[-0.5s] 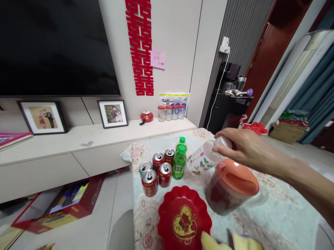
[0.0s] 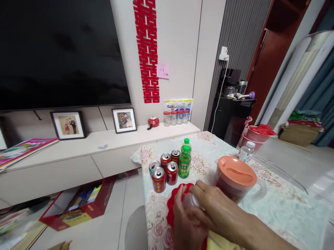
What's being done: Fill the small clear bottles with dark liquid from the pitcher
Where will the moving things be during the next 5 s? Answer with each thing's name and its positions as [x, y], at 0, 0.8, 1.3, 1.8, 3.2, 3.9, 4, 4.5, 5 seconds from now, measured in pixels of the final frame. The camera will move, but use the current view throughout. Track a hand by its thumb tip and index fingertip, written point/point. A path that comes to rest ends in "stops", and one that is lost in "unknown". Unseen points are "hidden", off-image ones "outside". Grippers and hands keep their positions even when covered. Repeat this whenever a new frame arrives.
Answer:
small clear plastic bottle: [190, 207] hidden hidden hidden [193, 203] [193, 199] [194, 199] [195, 197] [196, 196]
clear pitcher with orange lid: [234, 181] [234, 181] [234, 181] [234, 181] [234, 181] [233, 182] [234, 183] [239, 195] [231, 195]
left hand: [200, 210]/[185, 188] [198, 208]/[198, 203] [197, 204]/[194, 196] [195, 209]/[193, 199] [199, 204]/[185, 186] [198, 207]/[188, 187] [198, 207]/[190, 188] stops
right hand: [194, 208]/[195, 209] [183, 201]/[190, 197] [186, 202]/[190, 197] [186, 202]/[189, 198] [258, 207]/[257, 204] [257, 181]/[264, 197] [257, 182]/[264, 199] [265, 184]/[273, 199] [253, 181]/[260, 192]

